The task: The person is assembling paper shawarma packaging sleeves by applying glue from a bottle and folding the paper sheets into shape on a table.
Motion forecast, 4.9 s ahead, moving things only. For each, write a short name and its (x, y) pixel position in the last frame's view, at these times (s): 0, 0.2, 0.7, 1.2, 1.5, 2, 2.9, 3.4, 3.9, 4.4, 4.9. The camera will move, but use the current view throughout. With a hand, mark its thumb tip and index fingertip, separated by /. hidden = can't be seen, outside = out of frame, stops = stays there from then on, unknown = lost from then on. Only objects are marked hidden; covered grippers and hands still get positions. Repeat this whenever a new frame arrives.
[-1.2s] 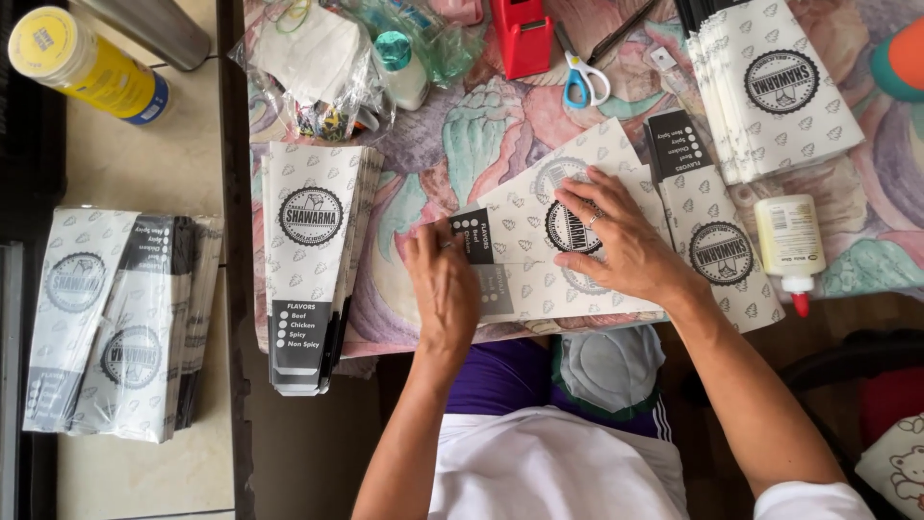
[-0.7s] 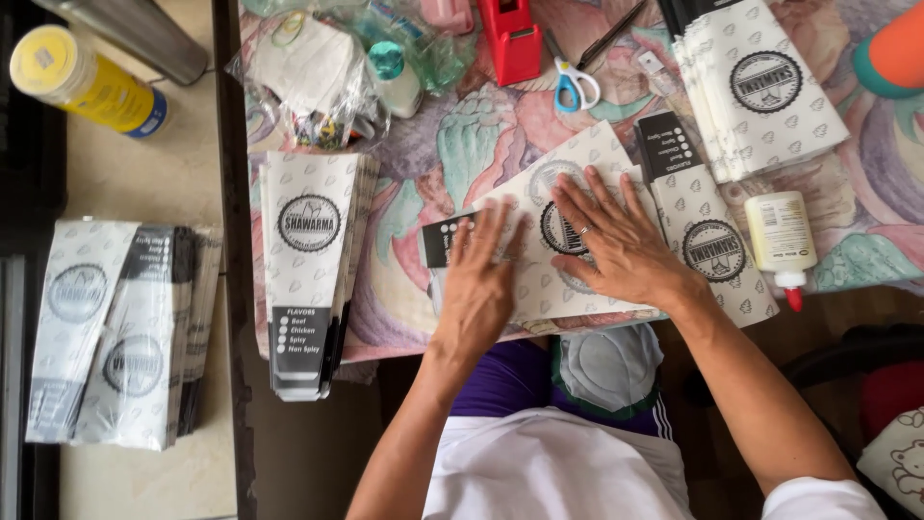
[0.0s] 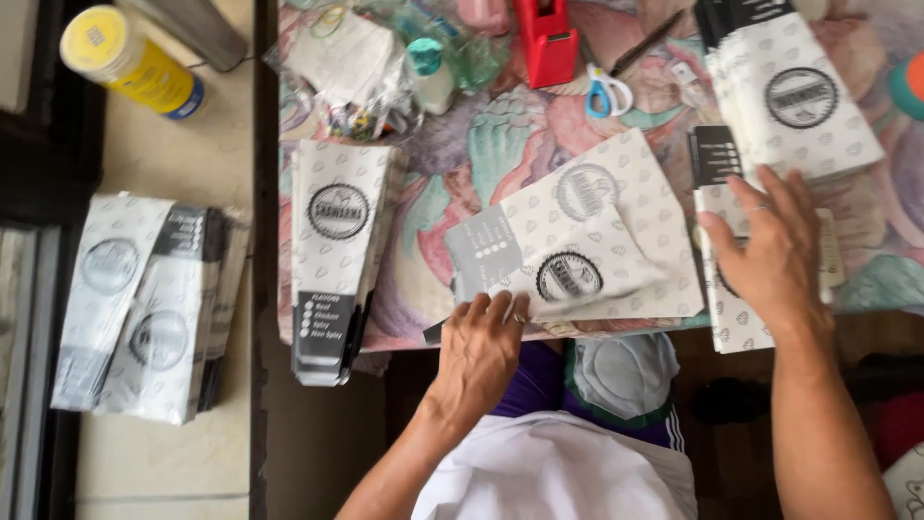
folded shawarma paper sleeve: (552, 282) (459, 204) (334, 236) stops
small bunch of shawarma paper sheets: (733, 241) (737, 234) (745, 246) (787, 258) (732, 283) (614, 230) (720, 416) (744, 248) (737, 243) stops
single shawarma paper sheet: hidden hidden hidden hidden hidden (572, 297) (592, 224) (585, 235) (580, 214) (584, 215) (581, 226)
left hand: (505, 316)/(522, 295) (394, 252)/(392, 230) (379, 262)/(338, 256) (629, 290)/(641, 240) (609, 281)/(592, 290) (561, 271)/(552, 259) (549, 243)/(541, 238) (536, 235)/(534, 219) (518, 265)/(506, 265) (519, 239)/(491, 187) (520, 284)/(520, 266)
right hand: (705, 221)/(731, 180) (709, 236)/(740, 194) (709, 246)/(735, 213) (762, 281)/(748, 283) (660, 262)/(650, 268) (592, 261)/(605, 251) (728, 432)/(730, 423) (762, 248)/(789, 211) (576, 280)/(578, 274) (613, 294)/(617, 268) (626, 263)/(619, 253)

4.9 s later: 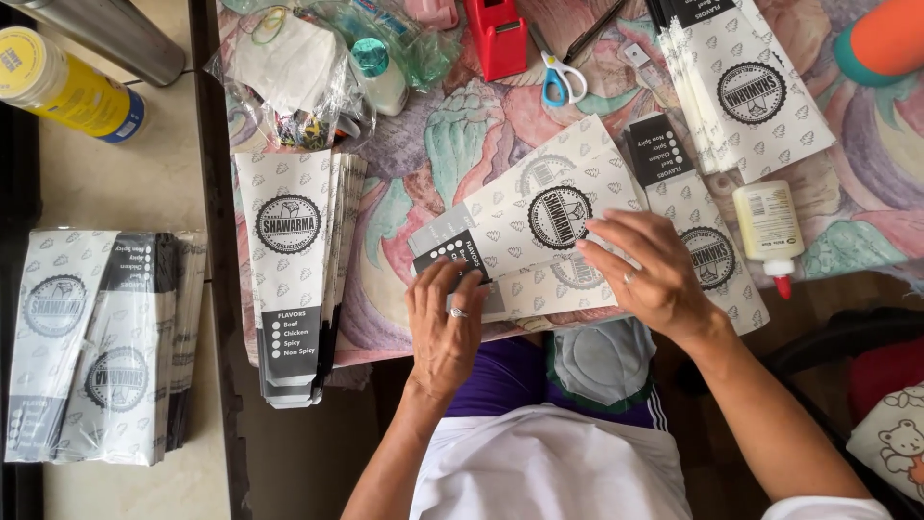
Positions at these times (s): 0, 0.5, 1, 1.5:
left hand: (484, 287)/(480, 269) (451, 283)/(458, 274) stops
right hand: (588, 254)/(578, 245) (589, 246)/(581, 246) (595, 244)/(589, 244) (604, 245)/(600, 243)

